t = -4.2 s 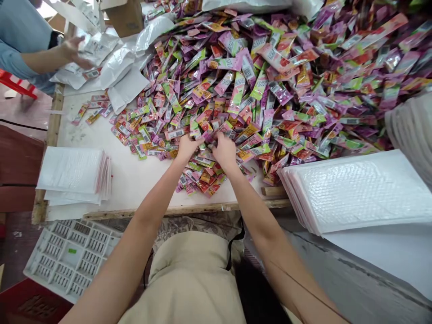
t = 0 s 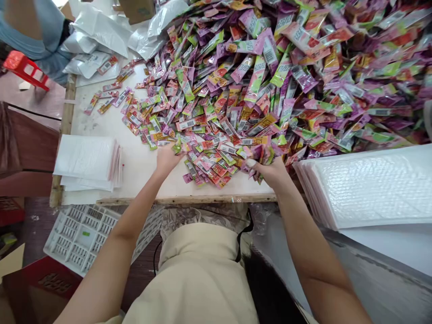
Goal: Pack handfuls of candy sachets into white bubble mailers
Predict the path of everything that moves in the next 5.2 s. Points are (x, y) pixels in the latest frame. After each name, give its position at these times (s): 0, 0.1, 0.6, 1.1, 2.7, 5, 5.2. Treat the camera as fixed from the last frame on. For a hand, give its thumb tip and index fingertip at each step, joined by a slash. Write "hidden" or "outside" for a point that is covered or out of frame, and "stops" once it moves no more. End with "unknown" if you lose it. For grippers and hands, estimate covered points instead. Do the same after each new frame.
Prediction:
handful of candy sachets: (265, 154) (254, 156) (213, 158) (241, 139) (252, 165) (259, 172) (266, 173)
handful of candy sachets: (178, 148) (179, 149) (188, 160) hidden hidden (153, 164) (145, 168)
left hand: (181, 154)/(179, 152) (182, 155)/(181, 152) (193, 168)/(190, 164) (225, 181)/(225, 177) unknown
right hand: (240, 164)/(248, 160) (238, 166)/(247, 162) (220, 160)/(213, 156) (230, 144)/(237, 140) (237, 163)/(238, 167) (242, 171)/(243, 168) (245, 168)/(250, 167)

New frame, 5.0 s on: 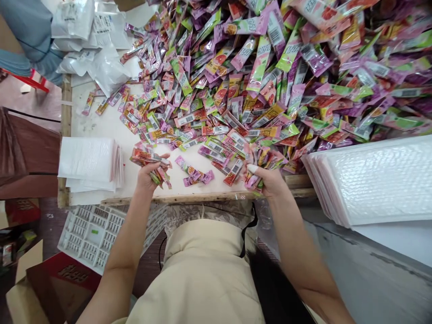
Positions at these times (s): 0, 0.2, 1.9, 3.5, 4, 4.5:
white bubble mailer: (381, 178) (381, 178) (381, 178) outside (192, 98) (162, 165)
handful of candy sachets: (263, 168) (271, 170) (220, 169) hidden (261, 174) (222, 170)
handful of candy sachets: (151, 165) (144, 169) (209, 166) hidden hidden hidden
left hand: (160, 164)/(160, 161) (160, 173)/(156, 163) (221, 172)/(213, 156) (364, 177)/(360, 181) (177, 108)/(181, 107) (189, 172)/(190, 166)
right hand: (245, 168)/(246, 164) (249, 165)/(254, 163) (216, 185)/(214, 165) unknown

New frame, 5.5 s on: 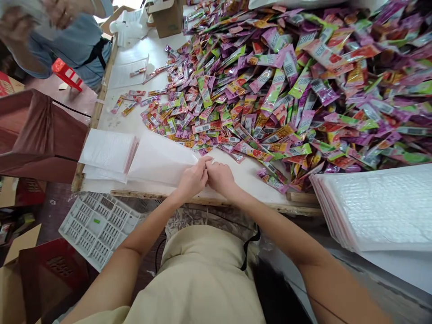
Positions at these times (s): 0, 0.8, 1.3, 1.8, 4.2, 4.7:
white bubble mailer: (164, 162) (205, 126) (196, 147) (200, 158) (203, 175) (206, 176)
handful of candy sachets: hidden (215, 182) (211, 192) (208, 193) hidden hidden
left hand: (204, 169)/(209, 157) (194, 176)/(195, 164) (208, 189)/(208, 175) unknown
right hand: (208, 173)/(208, 168) (206, 175)/(209, 171) (203, 191)/(204, 187) (198, 198)/(207, 175) unknown

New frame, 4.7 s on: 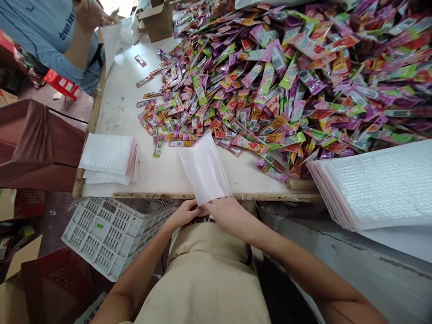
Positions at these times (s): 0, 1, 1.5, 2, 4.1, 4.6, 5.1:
white bubble mailer: (205, 171) (207, 172) (207, 171) (203, 173) (160, 62) (170, 61) (171, 65)
left hand: (205, 211)/(207, 211) (194, 191)/(200, 200) (196, 197)/(195, 202) (183, 195)/(182, 195) (158, 76)/(162, 81) (180, 73)/(175, 74) (196, 144)/(189, 135)
right hand: (209, 214)/(207, 212) (201, 207)/(198, 208) (207, 210)/(204, 214) (284, 208)/(281, 203) (229, 165)/(227, 165) (230, 169)/(228, 167) (229, 152)/(230, 140)

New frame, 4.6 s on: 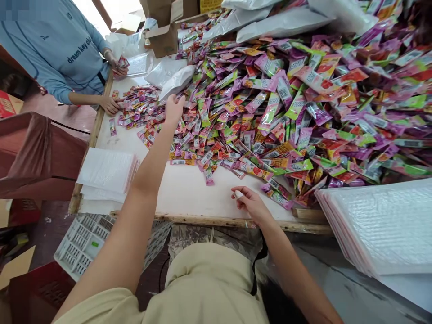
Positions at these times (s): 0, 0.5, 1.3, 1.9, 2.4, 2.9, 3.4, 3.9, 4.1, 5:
small bunch of candy sachets: hidden hidden (209, 189) (205, 188) (203, 191) (202, 174) (201, 157) (181, 161) (150, 162) (155, 166)
small bunch of candy sachets: hidden hidden (237, 196) (226, 203) (234, 201) (254, 184) (239, 174) (272, 176) (262, 170) (272, 155)
left hand: (186, 94)/(180, 94) (199, 163)/(193, 153) (203, 198)/(203, 185) (199, 196)/(203, 195) (204, 195)/(208, 193) unknown
right hand: (235, 195)/(232, 191) (234, 173)/(234, 161) (245, 198)/(237, 189) (233, 204)/(229, 202) (238, 204)/(234, 201) (240, 186)/(242, 180) (232, 176)/(229, 172) (257, 175)/(255, 171) (251, 169)/(253, 165) (257, 157)/(259, 155)

